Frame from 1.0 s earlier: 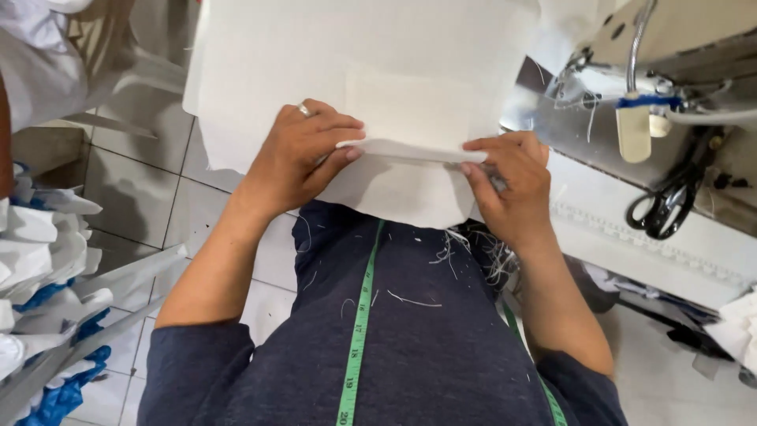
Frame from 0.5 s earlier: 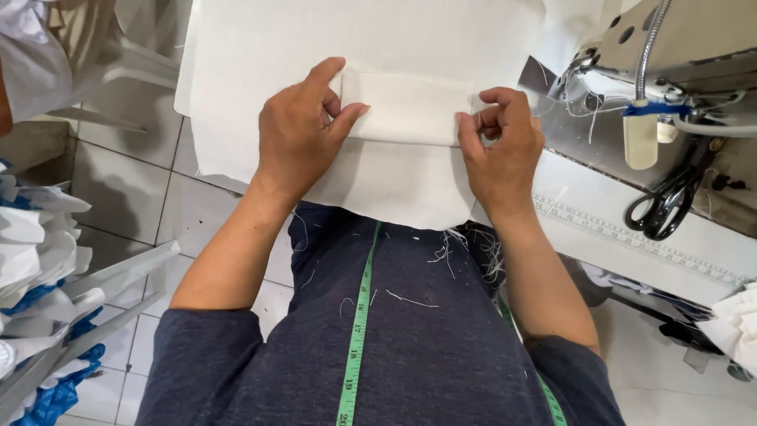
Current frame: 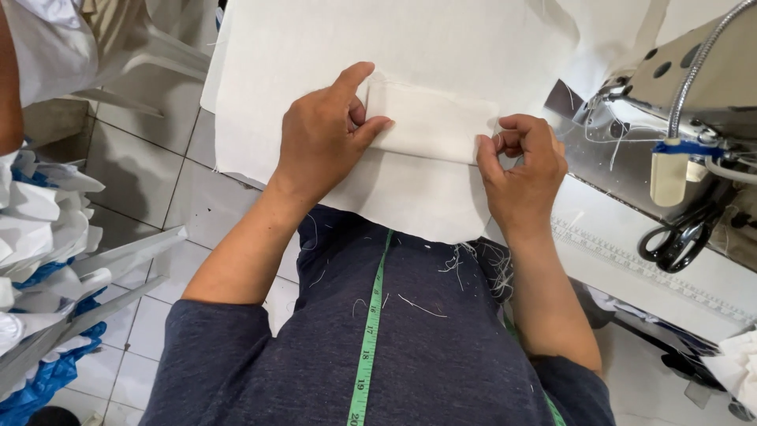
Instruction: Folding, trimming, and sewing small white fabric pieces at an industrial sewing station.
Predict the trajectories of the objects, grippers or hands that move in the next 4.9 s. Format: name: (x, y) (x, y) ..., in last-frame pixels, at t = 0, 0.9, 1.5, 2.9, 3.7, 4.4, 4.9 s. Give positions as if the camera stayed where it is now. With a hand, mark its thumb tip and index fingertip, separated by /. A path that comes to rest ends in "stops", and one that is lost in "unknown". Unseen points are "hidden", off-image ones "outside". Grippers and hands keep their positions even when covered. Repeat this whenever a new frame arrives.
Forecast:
small white fabric piece: (431, 121) (439, 124) (447, 132) (447, 132) (432, 135) (475, 121) (476, 115)
large white fabric panel: (376, 80) (383, 93) (384, 97) (374, 100) (380, 92) stops
black tailor's scissors: (692, 225) (692, 225) (689, 241) (503, 235) (705, 248) (707, 258) (707, 258)
left hand: (386, 122)/(369, 73) (447, 151)/(456, 159) (482, 169)/(485, 154) (486, 165)/(497, 144) (390, 147)/(372, 140) (436, 72)/(415, 84) (450, 64)/(414, 76)
right hand: (484, 140)/(501, 130) (559, 179)/(566, 170) (658, 270)/(671, 267) (490, 279)/(474, 283) (641, 267)/(682, 264) (508, 165)/(542, 145) (509, 172)/(544, 151)

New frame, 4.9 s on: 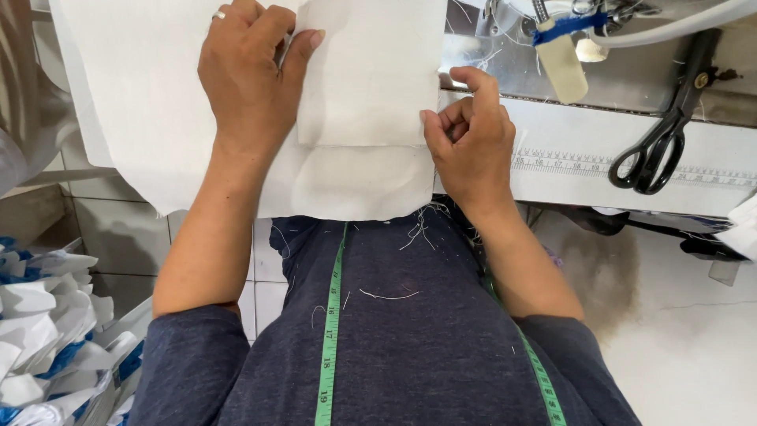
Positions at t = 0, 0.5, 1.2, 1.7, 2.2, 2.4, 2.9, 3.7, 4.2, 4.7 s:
small white fabric piece: (367, 69) (374, 80) (424, 106) (421, 97) (418, 89) (430, 100) (422, 97) (415, 80) hidden hidden
large white fabric panel: (260, 80) (256, 93) (311, 112) (307, 102) (304, 92) (325, 103) (323, 101) (304, 94) (354, 55) (397, 23)
left hand: (314, 24)/(283, 52) (411, 94)/(421, 35) (459, 132)/(469, 49) unknown
right hand: (430, 116)/(453, 81) (430, 122)/(434, 108) (501, 67)/(492, 40) unknown

